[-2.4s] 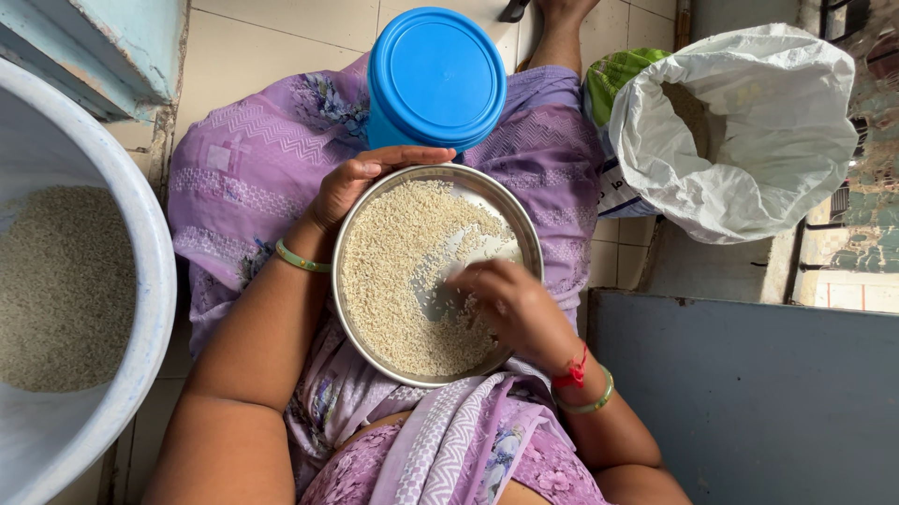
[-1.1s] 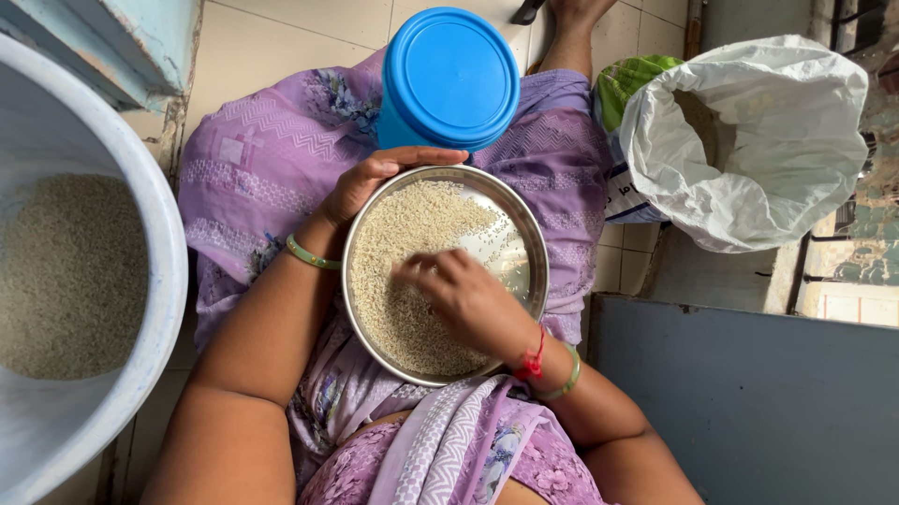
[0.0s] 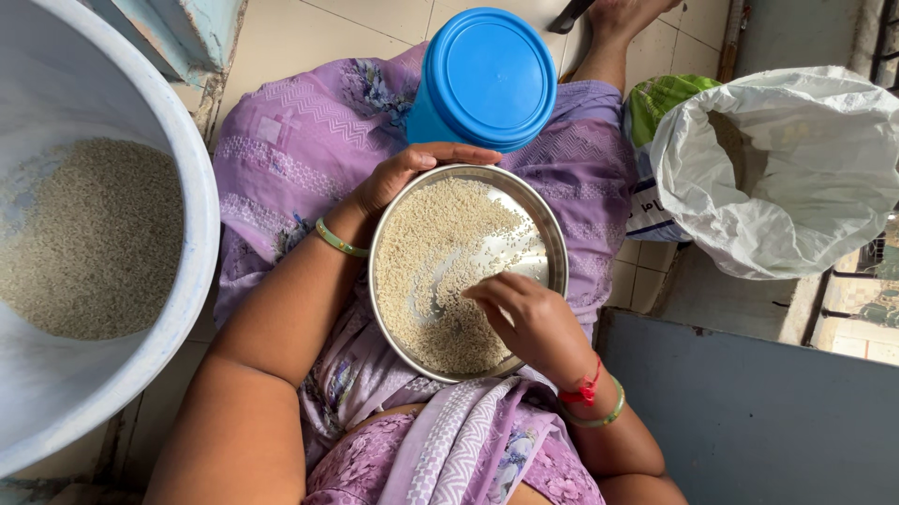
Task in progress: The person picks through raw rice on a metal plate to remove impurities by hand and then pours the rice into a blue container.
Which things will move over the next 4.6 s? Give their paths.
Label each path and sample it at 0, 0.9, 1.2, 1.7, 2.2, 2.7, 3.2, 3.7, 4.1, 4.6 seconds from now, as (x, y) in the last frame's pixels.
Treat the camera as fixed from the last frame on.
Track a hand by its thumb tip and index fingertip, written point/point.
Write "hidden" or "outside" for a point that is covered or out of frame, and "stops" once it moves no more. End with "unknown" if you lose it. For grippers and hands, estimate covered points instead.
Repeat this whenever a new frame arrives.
right hand: (482, 306)/(470, 296) (533, 293)/(515, 277) (533, 302)/(526, 278) (513, 301)/(506, 273) (523, 360)/(500, 350) (504, 341)/(496, 334) (478, 301)/(474, 287) (496, 295)/(501, 295) (506, 298)/(510, 287) (662, 172)/(669, 148)

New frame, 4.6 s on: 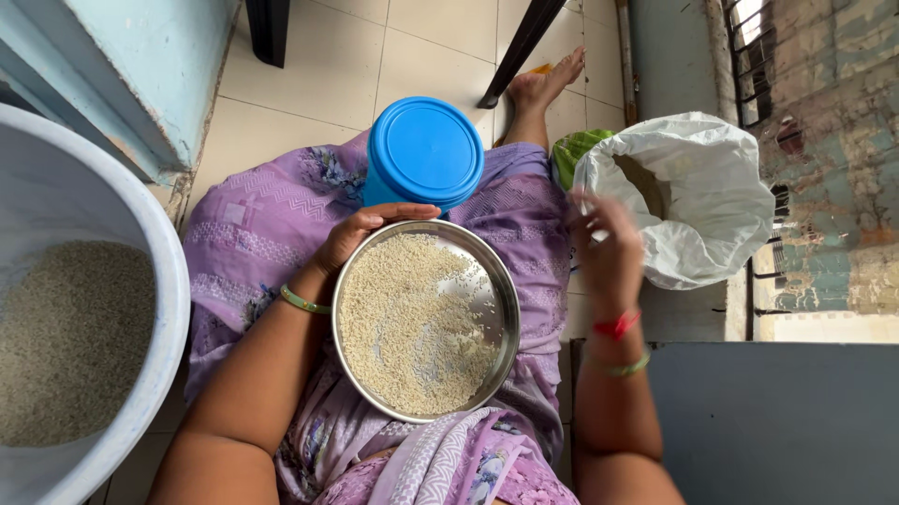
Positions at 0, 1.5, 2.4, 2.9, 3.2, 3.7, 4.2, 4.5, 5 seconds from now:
right hand: (578, 217)/(578, 198) (485, 404)/(448, 413) (490, 317)/(465, 290) (494, 313)/(471, 291) (492, 314)/(466, 290) (477, 319)/(449, 296) (468, 321)/(444, 299) (468, 382)/(426, 377) (479, 290)/(458, 267)

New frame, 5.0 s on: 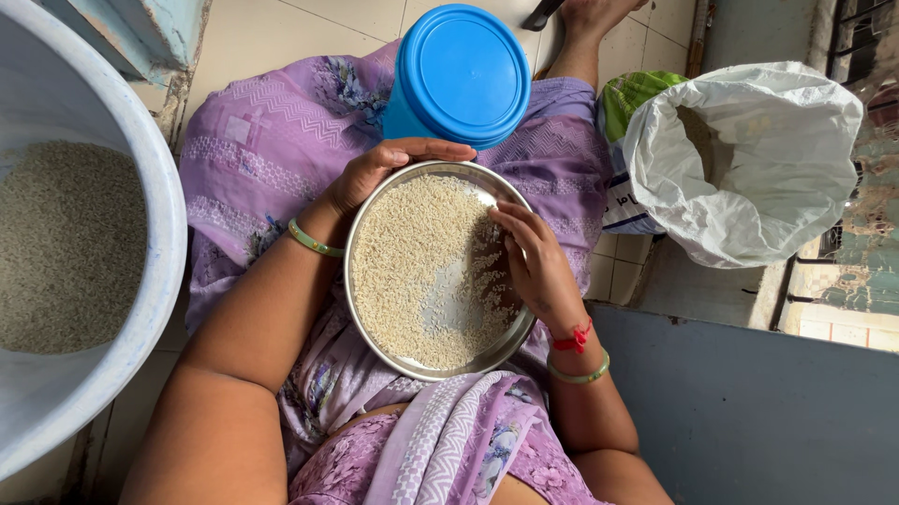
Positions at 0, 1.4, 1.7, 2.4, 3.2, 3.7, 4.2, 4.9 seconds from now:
right hand: (509, 239)/(489, 212) (491, 305)/(472, 295) (514, 266)/(498, 243) (508, 245)/(492, 228) (466, 306)/(432, 287) (488, 232)/(475, 197) (465, 317)/(437, 315) (479, 269)/(454, 243)

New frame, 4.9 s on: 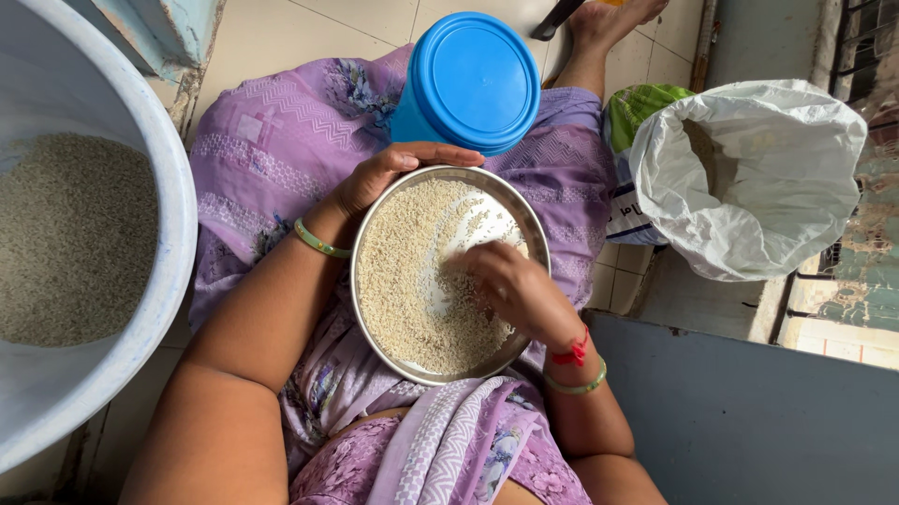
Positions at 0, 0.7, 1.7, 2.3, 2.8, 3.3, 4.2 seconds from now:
right hand: (485, 273)/(461, 246) (492, 256)/(456, 223) (490, 216)/(475, 183) (471, 322)/(425, 328) (508, 283)/(480, 254) (496, 240)/(480, 211) (437, 334)/(413, 320)

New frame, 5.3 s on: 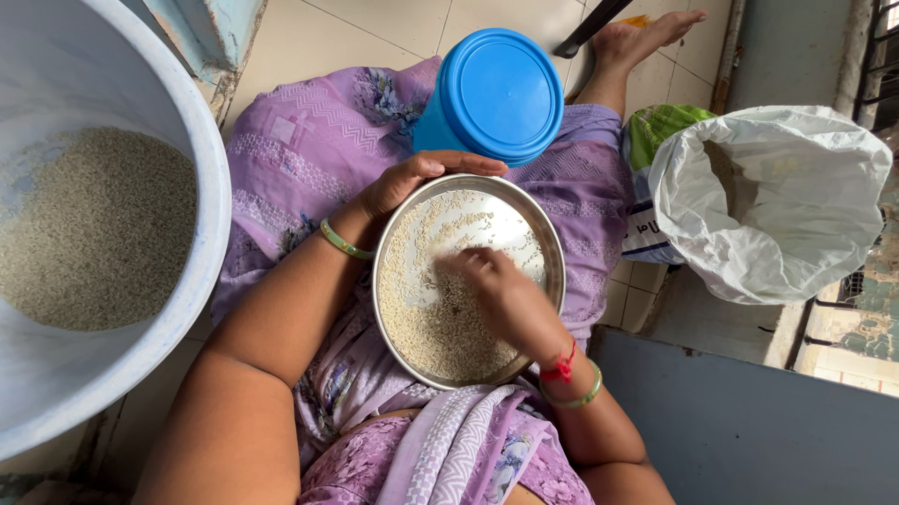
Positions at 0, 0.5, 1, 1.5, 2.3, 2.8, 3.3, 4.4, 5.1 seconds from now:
round steel plate: (469, 282) (469, 282) (466, 281) (470, 283) (470, 276) (461, 241) outside outside outside
left hand: (440, 164)/(498, 169) (441, 167)/(499, 170) (442, 167)/(498, 168) (443, 170)/(500, 170) (438, 165)/(497, 152) (374, 185)/(391, 151) outside outside outside
right hand: (495, 285)/(464, 250) (504, 259)/(480, 217) (512, 331)/(494, 308) (504, 344)/(494, 301) (556, 294)/(541, 275) (536, 274)/(550, 243) (409, 194)/(378, 153) (77, 15)/outside (242, 183)/(192, 138)

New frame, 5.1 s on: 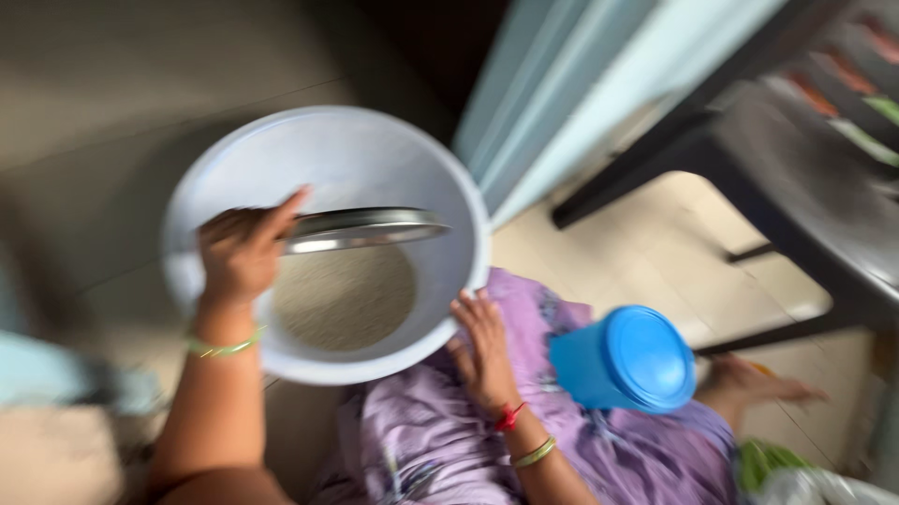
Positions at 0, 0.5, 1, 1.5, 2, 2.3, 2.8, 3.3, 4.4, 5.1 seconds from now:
round steel plate: (354, 229) (403, 184) (637, 299) (635, 349) (630, 353) (632, 354) (636, 354) (635, 354) (636, 369) (635, 367)
small steel cup: hidden hidden hidden hidden outside outside outside outside outside (731, 345)
left hand: (292, 210)/(303, 189) (444, 196)/(455, 171) (585, 267)/(589, 247) (593, 322)/(606, 291) (591, 323)/(605, 291) (593, 323)/(605, 292) (596, 320)/(608, 292) (595, 320)/(605, 292) (594, 317)/(608, 310) (595, 317)/(611, 303)
right hand: (454, 339)/(456, 304) (633, 389)/(684, 378) (654, 403)/(665, 392) (723, 471)/(760, 466) (667, 503)/outside outside outside (763, 495)/(766, 503) outside (721, 360)/(743, 347)

